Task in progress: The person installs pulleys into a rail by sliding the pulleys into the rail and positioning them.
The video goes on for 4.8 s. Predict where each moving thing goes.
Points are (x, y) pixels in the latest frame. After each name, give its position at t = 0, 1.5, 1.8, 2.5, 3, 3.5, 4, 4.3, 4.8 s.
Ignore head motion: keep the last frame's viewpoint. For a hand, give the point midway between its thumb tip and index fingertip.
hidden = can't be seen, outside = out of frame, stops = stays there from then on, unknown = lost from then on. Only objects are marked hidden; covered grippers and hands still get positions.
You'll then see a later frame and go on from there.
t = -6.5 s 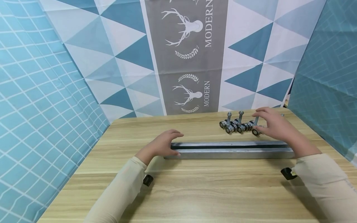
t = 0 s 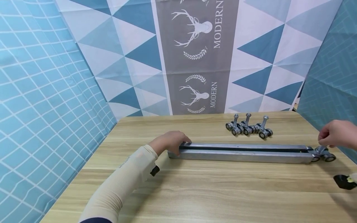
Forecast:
four-wheeled metal pulley with bolt: hidden hidden hidden (304, 150) (299, 149) (296, 149) (291, 148) (288, 148) (284, 148)

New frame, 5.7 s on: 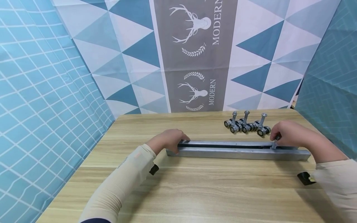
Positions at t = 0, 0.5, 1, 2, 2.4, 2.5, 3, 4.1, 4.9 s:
four-wheeled metal pulley with bolt: (274, 145) (270, 145) (265, 145) (259, 145) (256, 145) (256, 145) (252, 144) (242, 144) (234, 144)
right hand: (273, 143) (268, 142) (263, 143) (257, 143) (254, 143) (253, 143) (250, 143) (240, 143) (232, 143)

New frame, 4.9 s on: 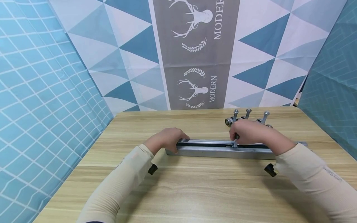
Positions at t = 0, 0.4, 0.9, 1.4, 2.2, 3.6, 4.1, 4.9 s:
four-wheeled metal pulley with bolt: (235, 144) (231, 144) (228, 144) (225, 144) (218, 143) (206, 143) (200, 143) (193, 143)
left hand: (179, 146) (179, 146) (179, 146) (179, 146) (179, 146) (173, 147) (171, 146) (171, 148)
right hand: (233, 143) (230, 143) (226, 142) (222, 142) (215, 142) (202, 141) (197, 141) (189, 141)

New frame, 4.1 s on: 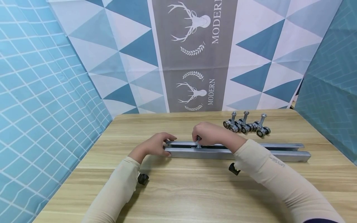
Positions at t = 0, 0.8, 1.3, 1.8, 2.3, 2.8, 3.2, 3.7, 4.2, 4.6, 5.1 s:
four-wheeled metal pulley with bolt: (199, 144) (192, 144) (189, 145) (185, 145) (183, 145) stops
right hand: (195, 143) (188, 143) (184, 143) (181, 143) (178, 143) (176, 143) (175, 142) (181, 137) (193, 138) (204, 133) (221, 125)

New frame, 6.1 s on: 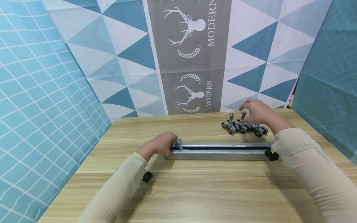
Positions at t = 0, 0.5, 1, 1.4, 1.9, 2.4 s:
right hand: (240, 116) (248, 116) (257, 118) (259, 116) (264, 116) (272, 115)

